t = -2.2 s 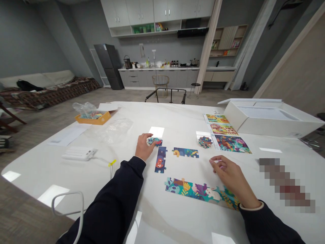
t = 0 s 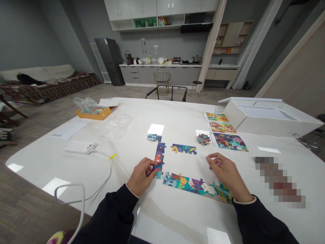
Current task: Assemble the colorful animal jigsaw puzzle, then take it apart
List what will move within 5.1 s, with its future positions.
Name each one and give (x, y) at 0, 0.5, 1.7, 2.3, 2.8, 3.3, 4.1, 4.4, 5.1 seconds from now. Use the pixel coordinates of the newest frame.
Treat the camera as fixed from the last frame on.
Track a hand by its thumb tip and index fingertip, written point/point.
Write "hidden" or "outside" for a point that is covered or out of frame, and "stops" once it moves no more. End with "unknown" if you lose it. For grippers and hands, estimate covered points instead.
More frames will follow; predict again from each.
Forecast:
red and teal puzzle piece: (157, 173) (157, 175) (158, 174) (158, 172) (165, 166) (168, 166) (168, 166) (168, 165) (165, 165)
purple puzzle strip with red fox: (159, 155) (159, 155) (159, 155) (160, 154) (166, 149) (171, 149) (170, 149) (169, 149) (168, 149)
left hand: (158, 170)/(158, 166) (157, 178)/(161, 171) (154, 176)/(162, 172) (154, 173)/(161, 169) (161, 167)/(168, 163) (165, 167)/(172, 164) (163, 166)/(173, 162) (162, 166)/(171, 162) (152, 142)/(152, 134)
right hand: (206, 157)/(207, 159) (206, 157)/(207, 159) (205, 158)/(207, 160) (205, 158)/(207, 160) (205, 158)/(206, 160) (205, 158)/(206, 160) (199, 169)/(200, 164) (195, 184)/(193, 175) (197, 194)/(191, 182)

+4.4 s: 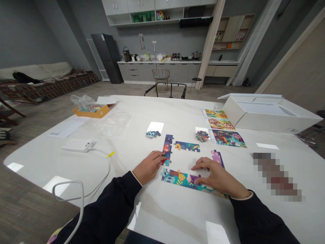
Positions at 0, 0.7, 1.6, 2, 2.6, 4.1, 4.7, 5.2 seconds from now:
light blue leafy corner piece: (150, 134) (150, 134) (157, 175) (156, 174) (155, 173) hidden hidden hidden
left hand: (160, 162)/(170, 159) (150, 139)/(151, 131) (155, 180)/(159, 176) (154, 180)/(160, 178) (154, 180)/(160, 178) (188, 170)/(189, 157) (186, 168)/(187, 160) (185, 169)/(186, 158)
right hand: (193, 180)/(191, 171) (195, 190)/(189, 178) (190, 179)/(188, 168) (190, 180)/(186, 169) (190, 180)/(187, 168) (195, 156)/(195, 159) (193, 157)/(191, 159) (192, 159)/(189, 155)

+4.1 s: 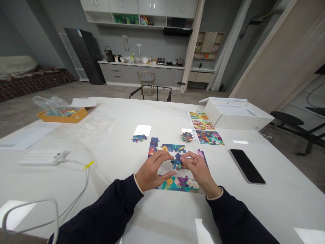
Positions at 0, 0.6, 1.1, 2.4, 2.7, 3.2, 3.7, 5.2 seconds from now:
dark blue edge puzzle piece: (177, 161) (176, 164) (174, 164) (192, 152) (182, 155) (162, 145) (159, 142) (159, 142)
left hand: (174, 172)/(175, 158) (172, 170)/(173, 162) (171, 171)/(172, 160) (152, 154)/(155, 148) (156, 154)/(160, 146) (154, 150)/(155, 140) (153, 151)/(156, 142) (154, 151)/(159, 144)
right hand: (180, 157)/(181, 160) (178, 159)/(177, 161) (178, 160)/(176, 156) (194, 150)/(194, 149) (184, 152)/(185, 151) (165, 142)/(165, 142) (163, 139)/(162, 139) (169, 150)/(171, 144)

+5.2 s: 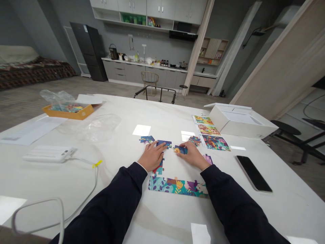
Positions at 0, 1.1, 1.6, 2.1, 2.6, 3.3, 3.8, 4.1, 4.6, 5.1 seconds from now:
blue patterned puzzle piece: hidden hidden hidden hidden hidden (148, 139) (148, 139) (148, 139) (146, 139) (158, 144)
left hand: (163, 153)/(168, 147) (163, 153)/(168, 147) (163, 153)/(168, 147) (163, 153)/(168, 147) (163, 153)/(168, 147) (164, 152)/(167, 146) (162, 152)/(165, 148) (147, 144)/(150, 142) (147, 144)/(144, 134) (161, 149)/(158, 139)
right hand: (177, 153)/(179, 147) (175, 149)/(173, 143) (175, 149)/(172, 144) (176, 149)/(172, 144) (180, 150)/(176, 142) (203, 155)/(198, 153) stops

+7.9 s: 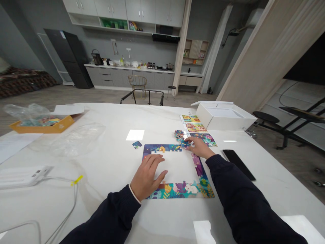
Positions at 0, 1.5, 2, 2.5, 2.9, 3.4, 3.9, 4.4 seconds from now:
blue and green corner piece: (137, 144) (136, 145) (173, 170) (181, 173) (181, 171) (180, 166) (158, 155) (175, 160)
left hand: (165, 171)/(166, 162) (137, 149)/(133, 142) (164, 168)/(165, 158) (176, 181)/(178, 167) (142, 153)/(140, 157) (144, 155)/(142, 156) (145, 157)/(144, 158) (146, 158)/(146, 159)
right hand: (187, 148)/(184, 142) (194, 158)/(194, 161) (184, 169)/(180, 158) (180, 180)/(177, 165) (181, 177)/(179, 165) (180, 172)/(179, 163) (162, 159)/(159, 149) (178, 164)/(177, 156)

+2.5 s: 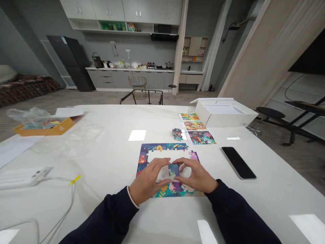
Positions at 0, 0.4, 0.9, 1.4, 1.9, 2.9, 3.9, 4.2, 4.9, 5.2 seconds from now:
blue and green corner piece: (174, 171) (175, 169) (173, 165) (149, 155) (167, 159) (191, 147) (191, 146) (195, 144) (194, 144) (191, 146)
left hand: (170, 180)/(172, 166) (136, 152)/(134, 156) (139, 154)/(138, 155) (140, 156)/(139, 157) (142, 157)/(141, 158) (138, 152)/(137, 154) (140, 153)/(138, 154) stops
right hand: (175, 179)/(173, 164) (177, 175)/(174, 164) (175, 171)/(175, 161) (158, 158)/(154, 148) (174, 163)/(172, 155) (193, 150)/(193, 143) (193, 149)/(193, 142) (197, 147)/(197, 141) (195, 147)/(195, 142) (192, 148)/(192, 143)

